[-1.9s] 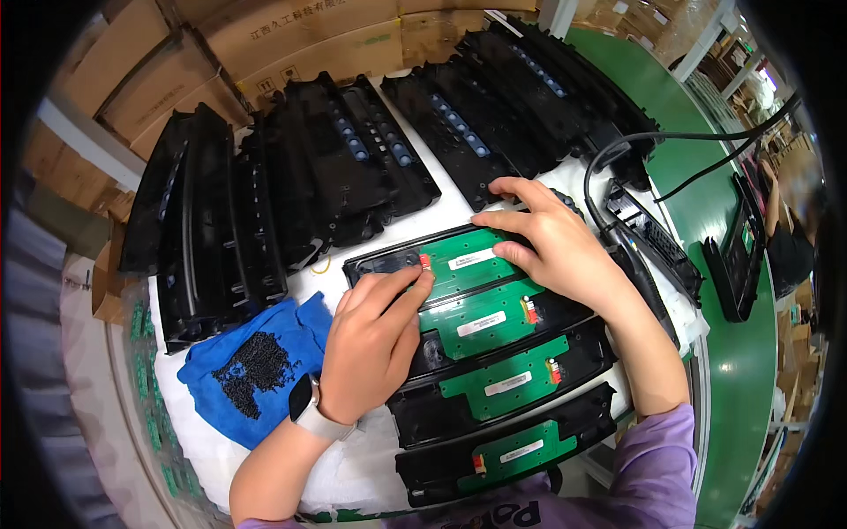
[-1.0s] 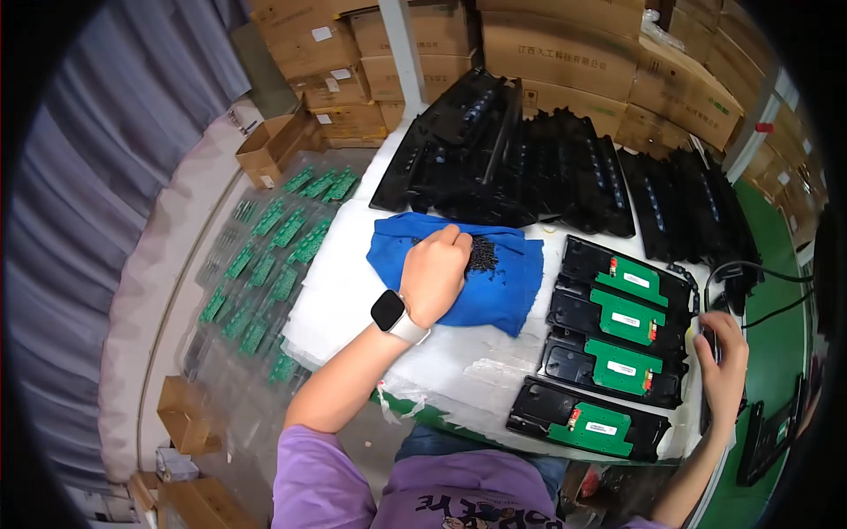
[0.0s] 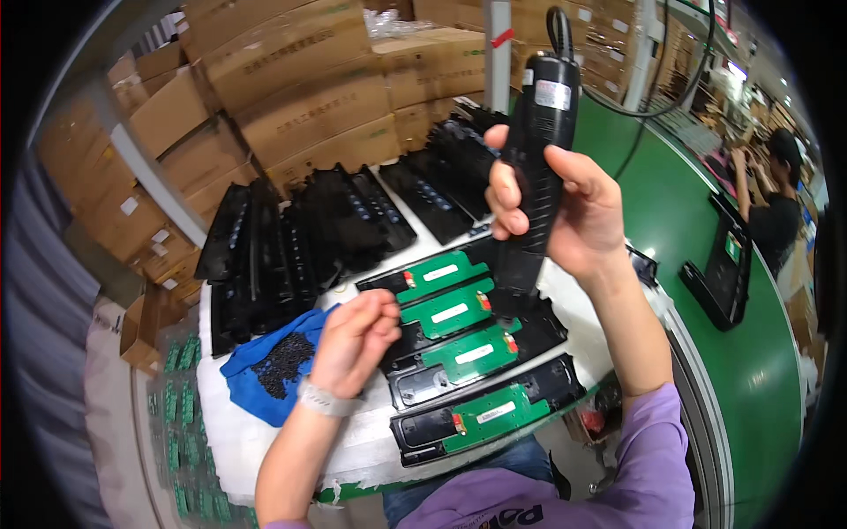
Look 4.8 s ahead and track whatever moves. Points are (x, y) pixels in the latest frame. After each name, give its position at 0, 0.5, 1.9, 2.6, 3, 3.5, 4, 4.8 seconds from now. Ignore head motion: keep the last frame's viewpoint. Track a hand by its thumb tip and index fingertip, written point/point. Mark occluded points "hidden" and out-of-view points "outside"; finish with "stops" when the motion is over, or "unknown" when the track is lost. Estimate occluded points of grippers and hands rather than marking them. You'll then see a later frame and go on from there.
black corded electric screwdriver: (536, 172) (495, 171) (467, 189) (443, 225) (430, 253) (498, 191) (489, 198) (453, 195)
left hand: (374, 297)/(388, 297) (408, 324)/(419, 327) (365, 299)/(373, 297) (355, 291)/(366, 295) (358, 290)/(370, 301) (410, 319)/(417, 322) (413, 327)/(417, 324) (379, 304)/(393, 304)
right hand: (561, 145)/(493, 137) (507, 134)/(458, 132) (424, 209)/(426, 190) (401, 267)/(410, 243) (399, 287)/(402, 261) (506, 151)/(464, 154) (489, 160)/(455, 162) (413, 214)/(416, 206)

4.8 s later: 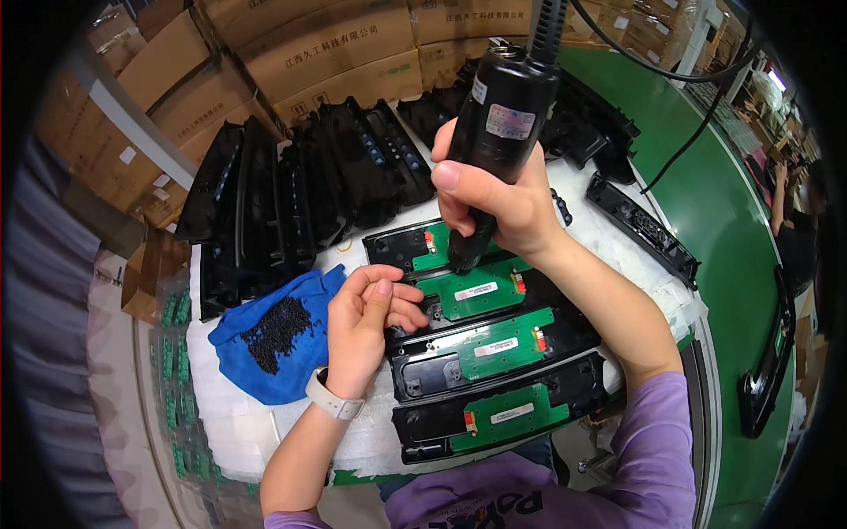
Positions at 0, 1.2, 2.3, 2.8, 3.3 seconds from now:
black corded electric screwdriver: (494, 152) (570, 161) (572, 177) (489, 138) (456, 141)
left hand: (384, 276)/(401, 276) (394, 288)/(404, 300) (414, 303)/(422, 312) (412, 295)/(421, 302) (383, 283)/(400, 290)
right hand: (437, 174)/(441, 161) (601, 96)/(530, 90) (616, 132)/(526, 120) (436, 160)/(438, 142) (404, 184)/(426, 189)

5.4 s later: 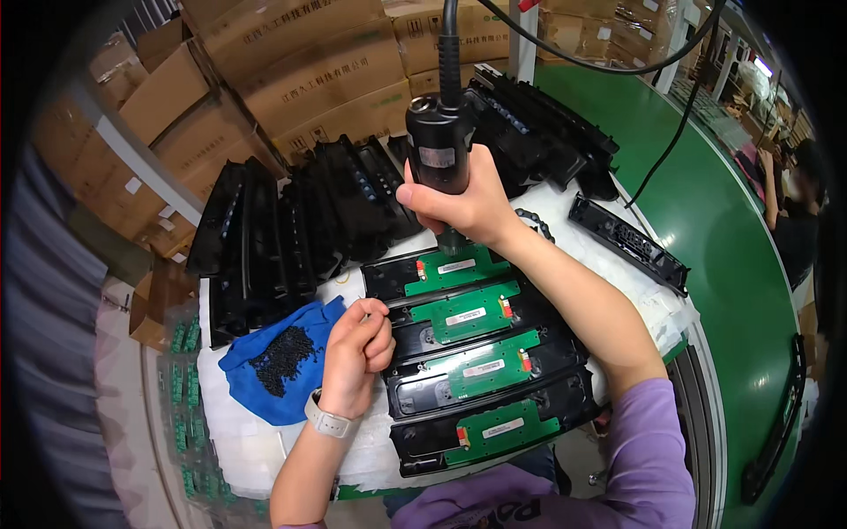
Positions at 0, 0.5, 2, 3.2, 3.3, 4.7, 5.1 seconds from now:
black corded electric screwdriver: (442, 165) (512, 186) (424, 152) (466, 163) (468, 164) (379, 216) (374, 220)
pinch of small black screws: hidden (402, 324) hidden (383, 312) (383, 312) hidden hidden
left hand: (374, 306)/(385, 310) (397, 321)/(406, 329) (337, 299)/(358, 305) (375, 313)/(385, 317) (376, 314)/(384, 316) (364, 298)/(372, 301) (367, 300)/(379, 308)
right hand: (403, 192)/(417, 190) (508, 153)/(460, 150) (383, 176)/(389, 173) (465, 140)/(413, 142) (463, 144)/(413, 146) (341, 273)/(352, 255) (343, 278)/(351, 259)

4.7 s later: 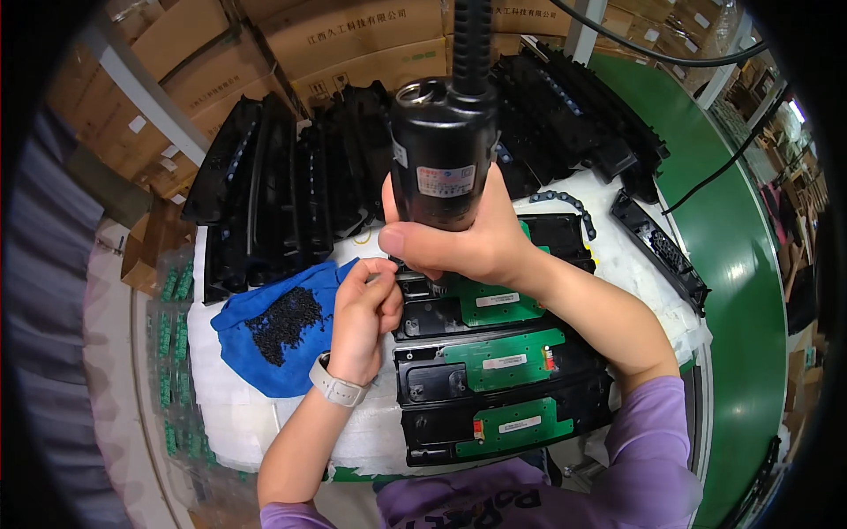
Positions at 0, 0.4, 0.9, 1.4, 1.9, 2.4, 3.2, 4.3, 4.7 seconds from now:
black corded electric screwdriver: (442, 179) (434, 182) (546, 146) (556, 159) (537, 143) (468, 195) (586, 153) (541, 177) (517, 188)
left hand: (387, 266)/(396, 270) (390, 268)/(403, 279) (396, 274)/(408, 283) (409, 284)/(416, 292) (367, 263)/(389, 269) (357, 263)/(376, 263) (402, 281)/(417, 291) (383, 281)/(397, 275) (386, 277)/(397, 283)
right hand: (387, 243)/(398, 220) (387, 249)/(395, 224) (513, 168)/(467, 149) (571, 104)/(505, 99) (486, 145)/(462, 135) (403, 256)/(413, 223) (612, 111)/(543, 93) (474, 223)/(481, 198) (456, 242)/(472, 233)

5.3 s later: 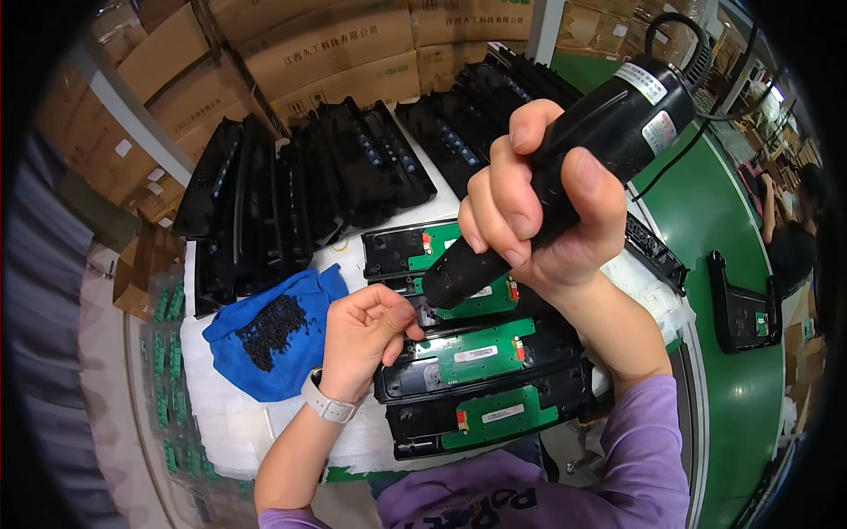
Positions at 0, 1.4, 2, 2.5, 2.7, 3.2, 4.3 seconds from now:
black corded electric screwdriver: (562, 179) (454, 229) (563, 185) (532, 187) (547, 185) (560, 183) (561, 164)
pinch of small black screws: (416, 312) hidden hidden (426, 300) (432, 299) (412, 302) hidden
left hand: (410, 303)/(410, 312) (381, 291)/(393, 278) (388, 284)/(413, 284) (424, 306)/(435, 315) (427, 305)/(442, 315) (406, 299)/(425, 324) (438, 300)/(440, 267)
right hand: (592, 149)/(513, 136) (407, 313)/(412, 273) (528, 212)/(491, 176) (551, 167)/(504, 151) (567, 155)/(517, 145) (580, 145)/(526, 135) (511, 186)/(510, 165)

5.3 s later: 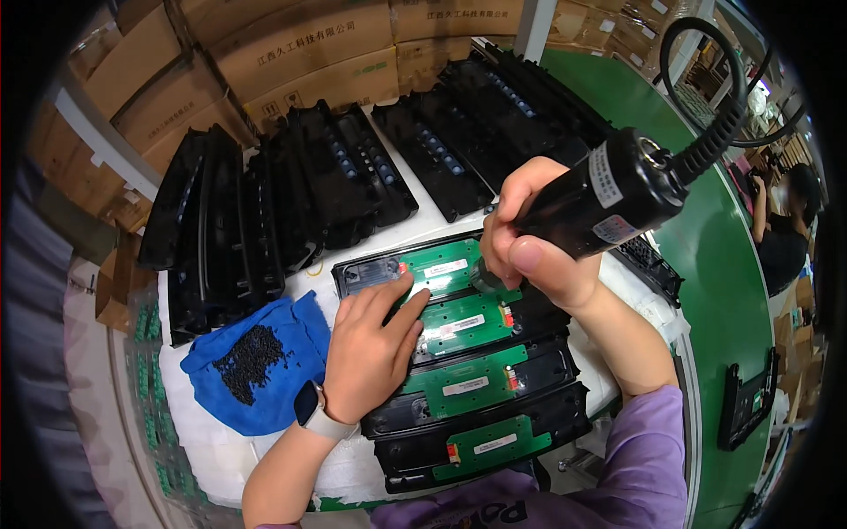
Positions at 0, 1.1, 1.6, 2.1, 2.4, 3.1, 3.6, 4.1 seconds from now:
black corded electric screwdriver: (582, 214) (580, 255) (592, 297) (590, 271) (636, 261) (621, 283) (618, 319) (621, 250)
pinch of small black screws: hidden hidden hidden hidden (413, 318) (419, 345) (413, 344) hidden
left hand: (416, 326)/(426, 294) (409, 333)/(410, 282) (256, 359)/(250, 360) (256, 320)/(271, 313) (390, 315)/(408, 323) (407, 344)/(427, 354) (398, 342)/(423, 351) (421, 360)/(428, 357)
right hand: (503, 250)/(506, 211) (517, 303)/(511, 247) (538, 351)/(519, 288) (545, 304)/(513, 251) (656, 232)/(575, 197) (657, 272)/(569, 224) (639, 340)/(564, 258) (608, 228)/(548, 196)

